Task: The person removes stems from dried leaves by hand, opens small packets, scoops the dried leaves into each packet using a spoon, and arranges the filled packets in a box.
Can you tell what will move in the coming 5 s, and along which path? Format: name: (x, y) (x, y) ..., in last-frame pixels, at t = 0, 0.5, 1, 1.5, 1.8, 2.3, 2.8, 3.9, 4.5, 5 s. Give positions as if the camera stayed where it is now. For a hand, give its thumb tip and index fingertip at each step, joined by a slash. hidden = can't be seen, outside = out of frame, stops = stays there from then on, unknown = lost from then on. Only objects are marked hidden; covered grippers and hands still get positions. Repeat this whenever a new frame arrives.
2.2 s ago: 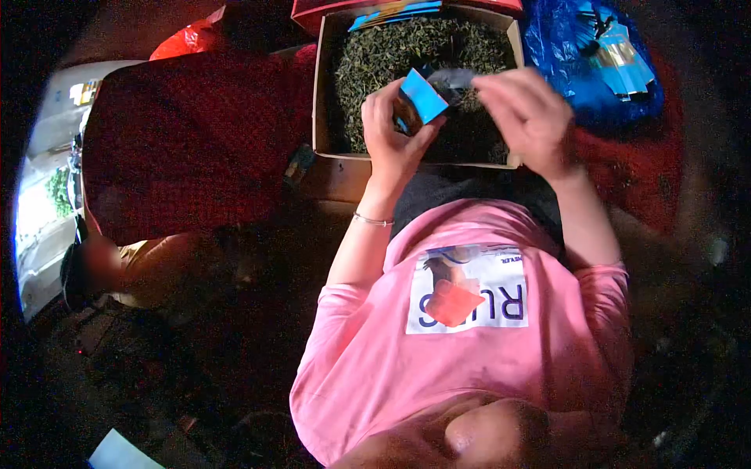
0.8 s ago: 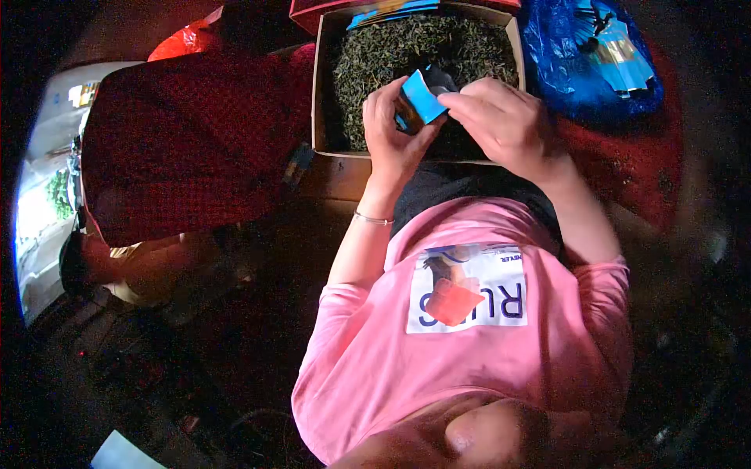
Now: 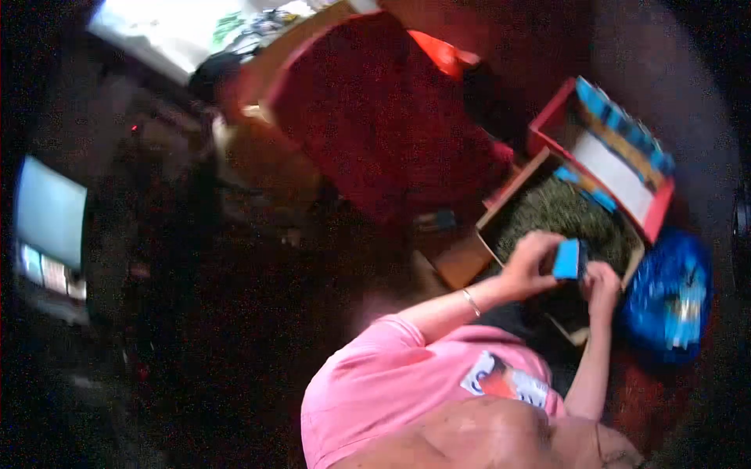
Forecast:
small translucent plastic spoon: (615, 272) (624, 273) (616, 270) (575, 274) (610, 260) (621, 257) (576, 279) (609, 273) (588, 269) (613, 271)
left hand: (555, 280)/(561, 239) (567, 289)/(576, 249) (568, 281)/(573, 244) (568, 275)/(567, 238) (569, 279)/(574, 242) stops
right hand: (590, 270)/(587, 269) (643, 282)/(636, 276) (630, 291)/(633, 281) (587, 273)/(589, 271) (630, 262)/(624, 258) (630, 282)/(634, 272) (585, 287)/(587, 279) (627, 279)/(627, 273) (605, 264)/(603, 267) (632, 288)/(632, 280)

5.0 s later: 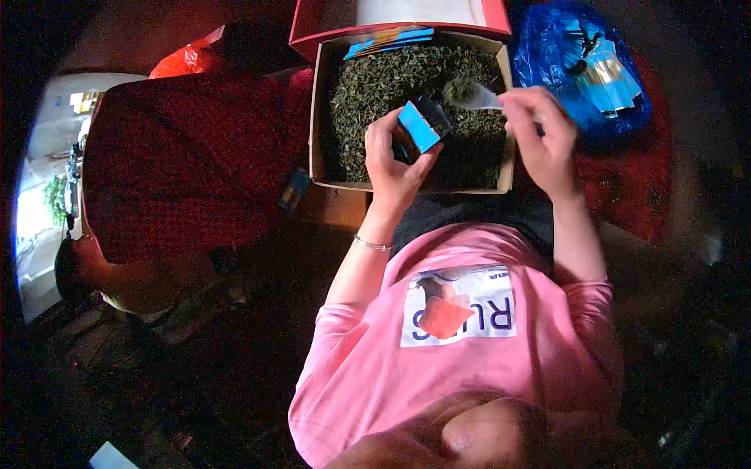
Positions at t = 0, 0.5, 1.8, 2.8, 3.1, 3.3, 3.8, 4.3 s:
small translucent plastic spoon: (479, 97) (468, 92) (468, 109) (467, 119) stops
blue and gold packet: (419, 128) (409, 125) (414, 129) (443, 119) (466, 67) outside outside outside
left hand: (434, 146)/(404, 112) (432, 144)/(394, 111) (434, 148)/(396, 110) (443, 155)/(411, 111) (428, 149)/(391, 111) (390, 145)/(360, 116) (372, 147)/(347, 119) (371, 147)/(353, 122)
right hand: (511, 104)/(505, 94) (486, 105)/(481, 92) (498, 114)/(494, 96) (478, 120)/(481, 115) (510, 66)/(508, 56) outside outside outside

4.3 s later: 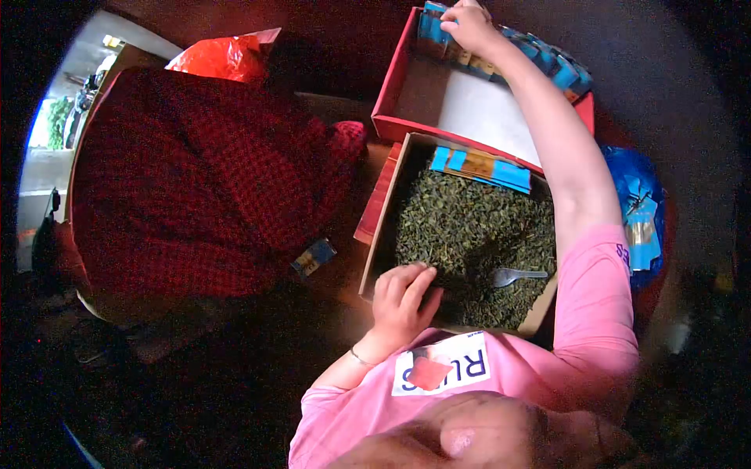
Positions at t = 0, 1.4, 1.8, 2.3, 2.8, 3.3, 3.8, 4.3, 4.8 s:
blue and gold packet: hidden hidden hidden (499, 172) (502, 254) (523, 335) (535, 340) (535, 348) (537, 351)
left hand: (434, 290)/(432, 269) (477, 324)/(480, 313) (473, 290)/(476, 285) (476, 179)/(476, 172) (496, 283)/(471, 281) (526, 359)/(531, 337) (529, 358)/(533, 337) (520, 352)/(529, 347) (515, 353)/(520, 339)
right hand: (443, 25)/(444, 22) (554, 371)/(553, 368) (551, 364)/(550, 359) (550, 351)/(549, 344) (563, 318)/(564, 302) (537, 340)/(537, 324) (544, 346)/(563, 335) (545, 355)/(563, 354) (539, 363)/(556, 363)

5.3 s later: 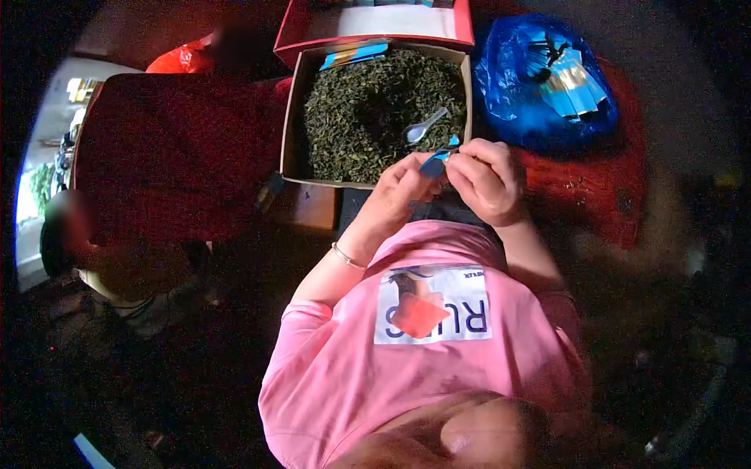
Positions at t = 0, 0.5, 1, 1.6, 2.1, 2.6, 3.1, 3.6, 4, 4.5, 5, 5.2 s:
small translucent plastic spoon: (425, 127) (425, 127) (425, 127) (425, 127) (425, 127) (425, 127) (425, 127) (425, 127) (425, 127) (408, 135) (409, 135) (417, 127)
blue and gold packet: (437, 163) (434, 160) (427, 174) (440, 179) (427, 172) (424, 167) (425, 164) (417, 171) (370, 144) (363, 138) (362, 136) (368, 138)
left hand: (415, 164)/(440, 161) (426, 189)/(427, 156) (426, 198)/(425, 172) (432, 211)/(426, 161) (420, 197)/(409, 144) (412, 187)/(401, 139) (420, 191)/(409, 139) (418, 190)/(406, 146) (397, 162)/(361, 128) (390, 153)/(353, 125) stops
right hand: (450, 166)/(452, 159) (447, 170)/(459, 162) (456, 185)/(464, 170) (437, 203)/(444, 183) (431, 188)/(430, 176) (428, 191)/(428, 169) (430, 187)/(427, 171) (420, 192)/(421, 176) (465, 126)/(465, 113) (413, 136)/(414, 128) (420, 133)/(414, 126) (421, 134)/(411, 129)

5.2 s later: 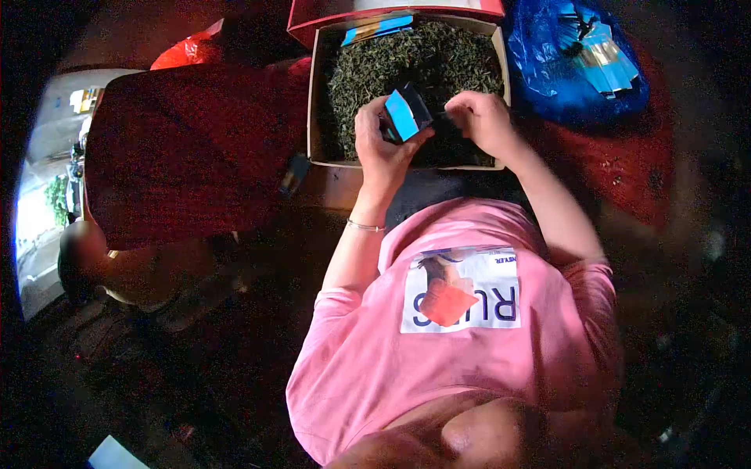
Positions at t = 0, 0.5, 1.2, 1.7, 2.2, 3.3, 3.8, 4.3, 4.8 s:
small translucent plastic spoon: (453, 103) (481, 80) (464, 88) (454, 93) (436, 96) (473, 78) (462, 68) (463, 80) (465, 88)
right hand: (458, 110)/(447, 105) (506, 71)/(493, 71) (461, 111)/(459, 107) (472, 75)/(465, 81) (450, 115)/(445, 105) (502, 68)/(488, 69) (491, 84)/(481, 67) (456, 118)/(451, 109) (482, 77)/(470, 78)

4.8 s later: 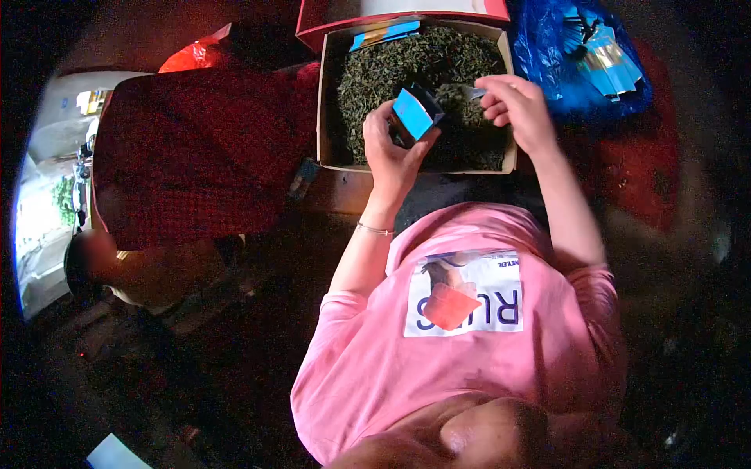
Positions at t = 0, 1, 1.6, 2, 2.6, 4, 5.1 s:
small translucent plastic spoon: (472, 93) (464, 113) (469, 79) (439, 102) (460, 92) (464, 81) (438, 96)
right hand: (489, 81)/(477, 82) (470, 109)/(465, 106) (495, 70)/(480, 70) (461, 119)/(453, 105) (476, 108)/(465, 98) (493, 87)/(481, 76) (468, 103)/(459, 91)

